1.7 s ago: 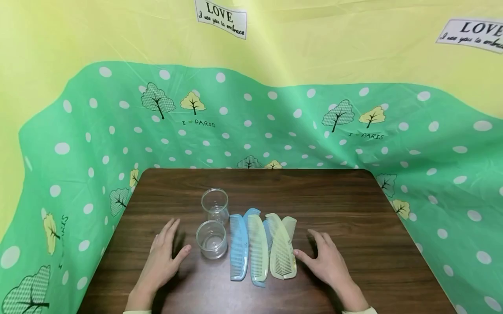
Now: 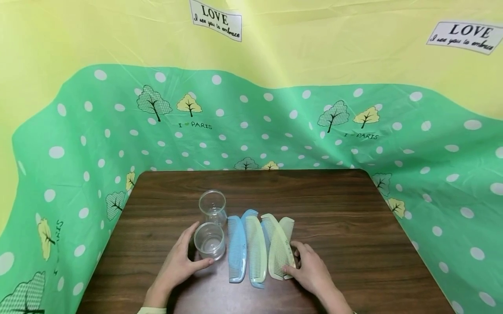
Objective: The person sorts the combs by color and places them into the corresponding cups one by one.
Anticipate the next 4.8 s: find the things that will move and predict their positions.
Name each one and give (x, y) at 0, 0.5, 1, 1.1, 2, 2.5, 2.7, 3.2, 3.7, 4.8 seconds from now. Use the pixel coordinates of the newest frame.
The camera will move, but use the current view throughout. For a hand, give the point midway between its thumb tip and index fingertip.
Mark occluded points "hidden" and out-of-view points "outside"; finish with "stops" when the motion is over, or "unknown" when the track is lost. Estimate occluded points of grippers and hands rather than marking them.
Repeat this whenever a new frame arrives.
pale yellow-green comb: (280, 244) (280, 243) (281, 239) (281, 238) (282, 234) (282, 230) (282, 228) (282, 225) (278, 221) (257, 221)
right hand: (294, 258) (295, 258) (298, 255) (298, 254) (303, 247) (305, 238) (306, 236) (307, 230) (308, 223) (288, 219)

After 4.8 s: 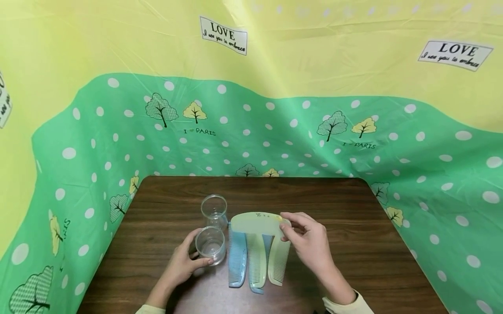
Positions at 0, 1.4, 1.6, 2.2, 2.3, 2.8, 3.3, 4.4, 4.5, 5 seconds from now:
pale yellow-green comb: (258, 223) (233, 233) (232, 232) (223, 233) (222, 234) (218, 236) stops
right hand: (288, 222) (258, 223) (254, 222) (240, 220) (238, 221) (231, 223) (228, 225) (237, 228) (238, 228) (247, 229)

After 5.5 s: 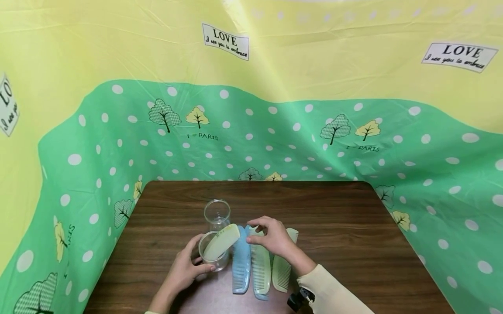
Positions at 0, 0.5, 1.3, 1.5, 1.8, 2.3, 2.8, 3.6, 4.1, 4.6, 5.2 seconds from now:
pale yellow-green comb: (262, 260) (262, 260) (262, 260) (261, 259) (261, 259) (261, 260) (263, 260) (265, 260) (266, 261) (270, 258) (272, 252)
right hand: (254, 233) (258, 233) (258, 232) (259, 234) (260, 233) (263, 231) (268, 228) (273, 228) (274, 229) (279, 227) (285, 220)

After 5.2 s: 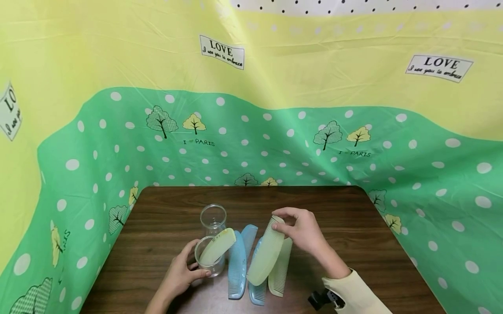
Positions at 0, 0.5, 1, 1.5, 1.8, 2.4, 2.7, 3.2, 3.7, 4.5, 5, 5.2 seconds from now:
pale yellow-green comb: (266, 251) (262, 248) (254, 244) (243, 243) (236, 240) (229, 241) (227, 241) (222, 242) (219, 244) stops
right hand: (280, 222) (281, 219) (278, 218) (267, 222) (260, 222) (250, 224) (245, 226) (239, 228) (235, 228) (231, 230) (237, 231) (240, 230)

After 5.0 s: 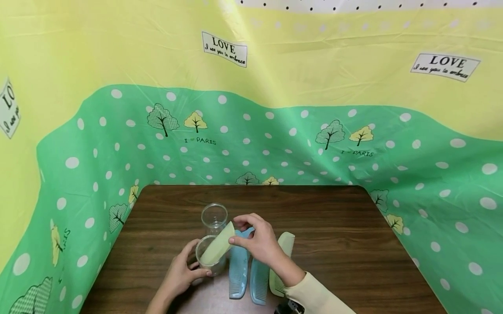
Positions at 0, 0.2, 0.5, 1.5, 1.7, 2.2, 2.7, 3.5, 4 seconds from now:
pale yellow-green comb: (285, 245) (285, 245) (285, 245) (285, 245) (285, 245) (285, 245) (285, 245) (285, 245) (280, 263)
right hand: (238, 231) (242, 230) (251, 228) (272, 228) (274, 228) (279, 229) (284, 233) (289, 239) (291, 239)

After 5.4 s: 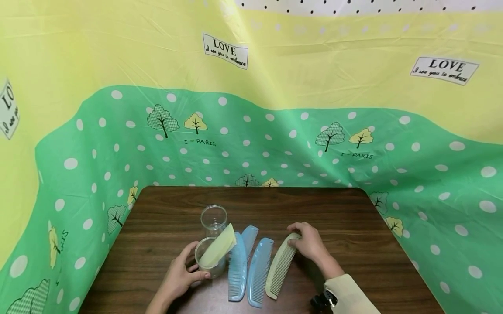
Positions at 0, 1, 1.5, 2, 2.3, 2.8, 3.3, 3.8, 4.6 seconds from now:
pale yellow-green comb: (281, 265) (285, 260) (286, 257) (285, 257) (281, 252) (275, 247) (266, 245) (252, 239) (232, 244)
right hand: (296, 236) (301, 233) (302, 231) (302, 233) (302, 230) (299, 226) (293, 223) (280, 219) (257, 225)

